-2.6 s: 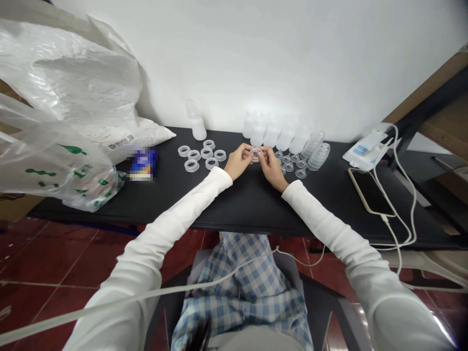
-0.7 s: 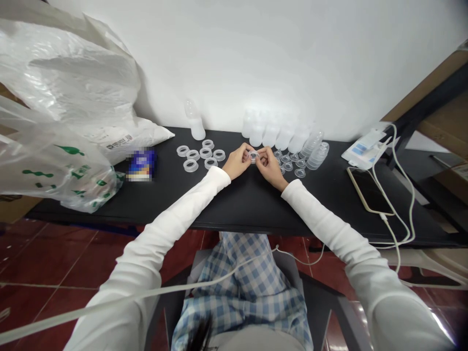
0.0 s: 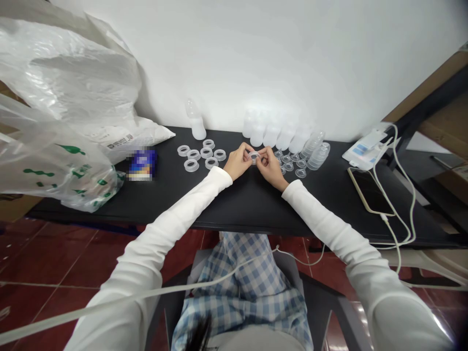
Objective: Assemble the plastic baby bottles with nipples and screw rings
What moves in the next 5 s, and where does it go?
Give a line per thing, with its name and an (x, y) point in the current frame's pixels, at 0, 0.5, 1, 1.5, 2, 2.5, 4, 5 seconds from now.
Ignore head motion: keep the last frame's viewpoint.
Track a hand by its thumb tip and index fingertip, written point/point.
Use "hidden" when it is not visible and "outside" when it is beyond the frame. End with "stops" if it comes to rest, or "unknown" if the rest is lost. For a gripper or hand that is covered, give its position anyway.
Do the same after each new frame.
translucent screw ring: (254, 156) (254, 156) (255, 156) (256, 159) (254, 153) (265, 151) (269, 144) (265, 150)
clear silicone nipple: (254, 156) (254, 156) (255, 155) (256, 156) (255, 152) (268, 150) (274, 144) (269, 150)
frosted plastic bottle body: (257, 134) (257, 134) (257, 134) (257, 134) (257, 134) (257, 134) (250, 143) hidden
left hand: (251, 159)/(252, 154) (252, 159)/(251, 153) (254, 159)/(253, 154) (255, 158)/(253, 157) (250, 153)/(252, 149) (225, 178)/(226, 176) (243, 151)/(237, 137) unknown
right hand: (253, 156)/(258, 156) (251, 157)/(258, 155) (253, 156)/(261, 156) (254, 154)/(260, 158) (262, 149)/(259, 151) (264, 148)/(268, 149) (273, 149)/(269, 146) (271, 152)/(265, 154)

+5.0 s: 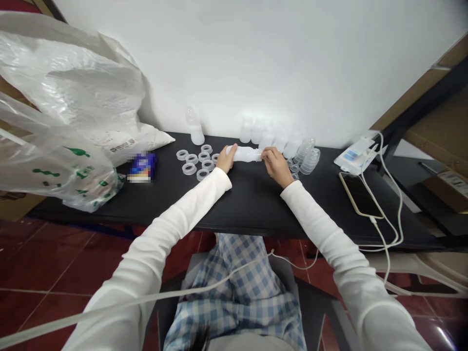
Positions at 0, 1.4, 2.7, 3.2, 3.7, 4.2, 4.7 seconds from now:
right hand: (265, 157)/(259, 159) (262, 158)/(256, 153) (260, 159)/(253, 150) (261, 159)/(259, 156) (265, 156)/(259, 154) (254, 165)/(259, 154) (266, 153)/(262, 147)

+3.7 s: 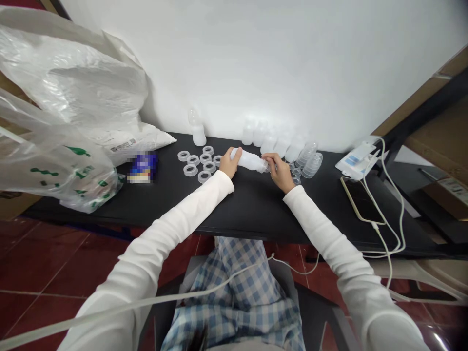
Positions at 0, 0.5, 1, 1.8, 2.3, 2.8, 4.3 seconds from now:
translucent screw ring: (263, 166) (261, 161) (265, 164) (256, 185) (274, 160) (263, 158) (264, 160)
clear silicone nipple: (267, 167) (265, 162) (268, 165) (258, 184) (276, 159) (267, 159) (268, 161)
frosted plastic bottle body: (247, 160) (244, 156) (247, 158) (240, 151) (249, 160) (244, 154) (246, 155)
left hand: (242, 145)/(239, 156) (238, 141)/(237, 153) (241, 146)/(239, 149) (231, 140)/(232, 147) (242, 148)/(241, 151) (235, 142)/(234, 148) (240, 148)/(239, 146)
right hand: (267, 159)/(261, 157) (256, 168)/(262, 156) (269, 156)/(264, 150) (243, 193)/(250, 187) (281, 154)/(273, 155) (259, 165)/(261, 151) (263, 163)/(263, 154)

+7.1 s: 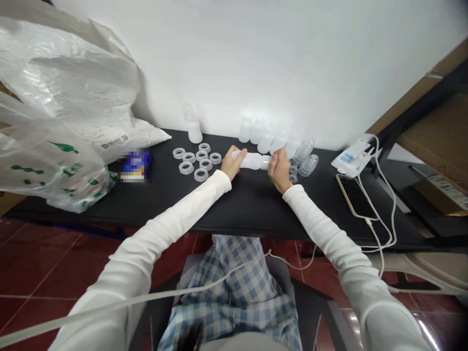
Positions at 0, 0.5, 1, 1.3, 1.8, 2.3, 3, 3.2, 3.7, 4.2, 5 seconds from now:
translucent screw ring: (263, 162) (274, 155) (261, 155) (226, 127) (216, 126) stops
clear silicone nipple: (267, 163) (279, 156) (268, 157) (229, 118) (215, 118) stops
frosted plastic bottle body: (248, 160) (256, 154) (248, 153) (222, 136) (217, 137) (213, 138) stops
clear dome bottle cap: (273, 163) (281, 156) (270, 157) (229, 116) (215, 116) stops
translucent screw ring: (215, 158) (215, 158) (215, 158) hidden hidden hidden (238, 150) (245, 152) (250, 155) stops
clear silicone nipple: hidden hidden hidden hidden hidden (269, 167) (253, 161) (249, 156) stops
left hand: (247, 148)/(242, 156) (258, 164)/(250, 146) (250, 158)/(247, 145) (229, 139)/(220, 133) (219, 140)/(205, 126) (229, 160)/(225, 155) (239, 150)/(232, 149) (240, 148)/(239, 152) (248, 156)/(246, 155) (248, 158)/(247, 158) (248, 164)/(243, 157)
right hand: (272, 154)/(269, 158) (285, 145)/(277, 150) (281, 144)/(277, 152) (261, 159)/(266, 166) (265, 173)/(270, 173) (273, 173)/(271, 170) (255, 158)/(254, 156) (252, 154)/(251, 152) (250, 155)/(254, 150) (249, 157)/(249, 161) (246, 161)/(249, 157)

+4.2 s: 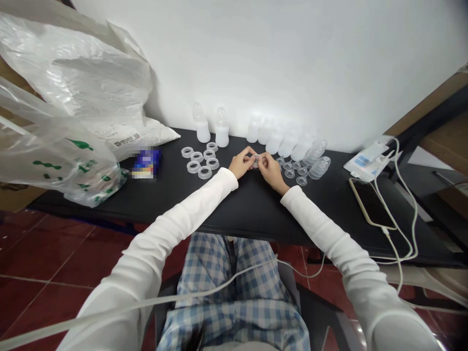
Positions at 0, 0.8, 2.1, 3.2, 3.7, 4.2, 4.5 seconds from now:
translucent screw ring: (257, 160) (257, 159) (257, 159) (257, 159) (258, 156) (275, 153) (279, 156)
clear silicone nipple: (257, 159) (257, 160) (257, 159) (257, 161) (259, 155) (276, 154) (280, 158)
left hand: (256, 159)/(255, 158) (256, 165)/(250, 158) (255, 164)/(251, 158) (260, 160)/(253, 160) (261, 159)/(252, 149) (255, 156)/(259, 143) (256, 138)/(248, 126)
right hand: (257, 158)/(257, 161) (254, 162)/(257, 158) (255, 159)/(254, 156) (257, 157)/(257, 160) (258, 156)/(259, 152) (269, 155)/(272, 147) (273, 157)/(277, 150)

